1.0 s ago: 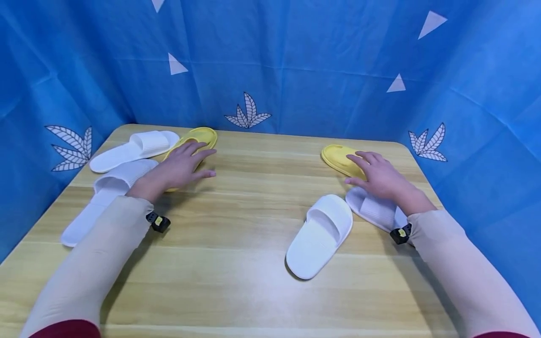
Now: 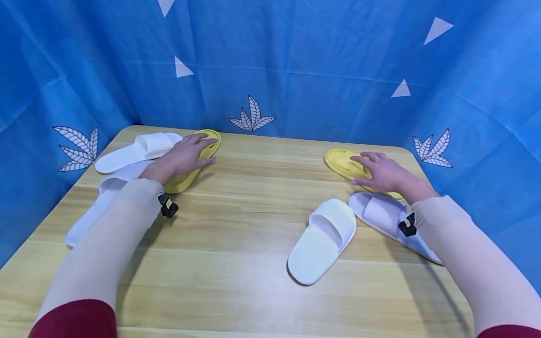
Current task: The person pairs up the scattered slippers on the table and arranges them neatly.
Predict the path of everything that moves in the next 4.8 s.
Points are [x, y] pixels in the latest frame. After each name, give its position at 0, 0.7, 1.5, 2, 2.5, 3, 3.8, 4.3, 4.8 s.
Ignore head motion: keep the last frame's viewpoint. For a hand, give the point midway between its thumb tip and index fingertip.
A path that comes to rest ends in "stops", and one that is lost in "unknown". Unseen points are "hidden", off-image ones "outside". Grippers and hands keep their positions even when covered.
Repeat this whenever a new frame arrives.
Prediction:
yellow slipper: [193, 158] [192, 157] [195, 159] [198, 161] [206, 162] [220, 163] [243, 164] [257, 164] [269, 164]
yellow slipper: [363, 172] [364, 172] [365, 172] [364, 172] [361, 168] [358, 165] [347, 161] [339, 161] [335, 162]
left hand: [212, 150] [205, 147] [207, 149] [209, 151] [218, 152] [234, 154] unknown

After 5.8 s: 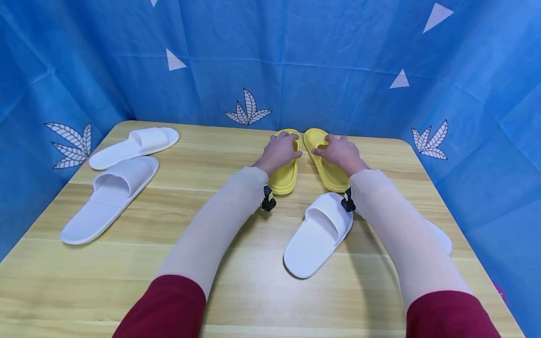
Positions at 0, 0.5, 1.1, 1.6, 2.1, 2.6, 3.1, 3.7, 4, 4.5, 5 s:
yellow slipper: [285, 160] [294, 164] [303, 164] stops
yellow slipper: [327, 158] [330, 163] [334, 165] stops
left hand: [296, 145] [305, 147] [309, 148] [312, 150] [312, 153] [311, 158] [298, 159] [277, 158] [261, 157] [238, 150] [218, 144]
right hand: [318, 144] [320, 147] [341, 149] [345, 149] [345, 153] stops

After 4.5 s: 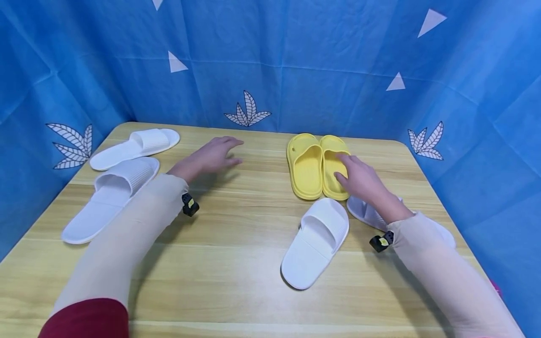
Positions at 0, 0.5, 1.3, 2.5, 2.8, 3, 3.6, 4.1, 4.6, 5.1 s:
small white slipper: [135, 148] [135, 148] [135, 148] [139, 146] [139, 146] [139, 146] [144, 145] [147, 146] [164, 148] [176, 152]
small white slipper: [315, 242] [315, 242] [315, 242] [314, 246] [314, 245] [314, 246] [312, 248] [310, 251] [306, 252] [304, 251]
left hand: [239, 151] [218, 145] [190, 139] [158, 139] [155, 139] [154, 140] [158, 143] [164, 144] [182, 146] [194, 151]
right hand: [332, 164] [323, 180] [313, 209] [315, 218] [314, 218] [313, 218] [311, 219] [305, 221] [301, 224] [297, 223]

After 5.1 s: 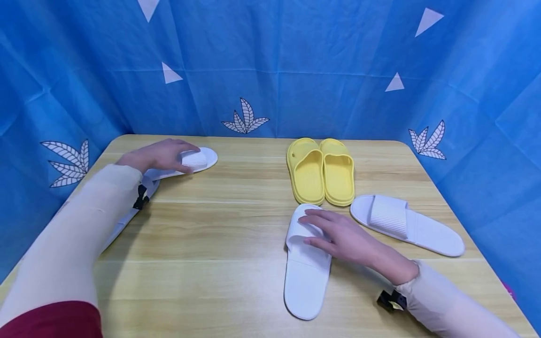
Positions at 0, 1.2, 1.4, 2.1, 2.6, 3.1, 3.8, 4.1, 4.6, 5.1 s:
small white slipper: [173, 163] [186, 166] [191, 167] [206, 175] [209, 179] [209, 181] [208, 188] [208, 189] [211, 191] [212, 193]
small white slipper: [308, 260] [290, 248] [288, 247] [282, 241] [281, 239] [281, 239] [281, 236] [280, 234] [278, 222] [276, 211]
left hand: [192, 160] [207, 163] [211, 164] [226, 170] [231, 174] [230, 177] [229, 182] [229, 184] [232, 186] [233, 182]
right hand: [299, 232] [277, 224] [273, 224] [267, 218] [264, 217] [255, 220] [255, 218] [256, 215] [254, 203] [254, 194]

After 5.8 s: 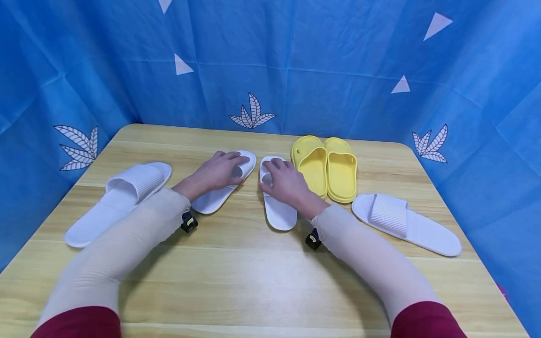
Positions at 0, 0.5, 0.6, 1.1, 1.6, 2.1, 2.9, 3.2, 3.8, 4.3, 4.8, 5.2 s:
small white slipper: [224, 181] [229, 178] [230, 177] [235, 175] [238, 171] [239, 170] [248, 170] stops
small white slipper: [278, 192] [278, 186] [277, 185] [276, 177] [276, 172] [275, 171] [280, 170] [285, 170] stops
left hand: [243, 170] [246, 164] [246, 163] [249, 158] [252, 153] [249, 150] [254, 150] stops
right hand: [259, 174] [259, 168] [259, 166] [259, 159] [259, 155] [259, 151] [265, 148] [271, 148] [278, 150] [286, 152] [297, 158] [310, 165]

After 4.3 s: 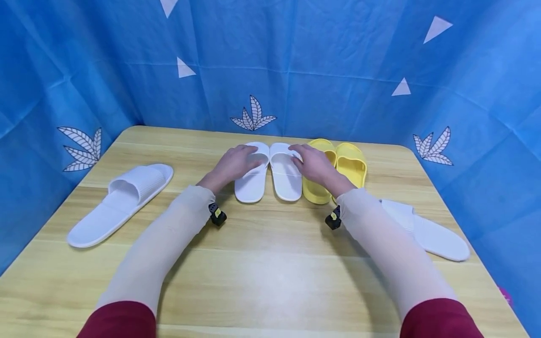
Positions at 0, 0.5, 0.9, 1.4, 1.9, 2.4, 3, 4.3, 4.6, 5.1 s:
large lavender-white slipper: [414, 227] [414, 227] [414, 227] [414, 227] [414, 227] [414, 227] [414, 227] [411, 233] [407, 236] [406, 239]
right hand: [287, 153] [298, 159] [310, 166] [329, 176] [347, 187] [360, 201] [368, 213] [384, 224] [382, 226] [384, 231]

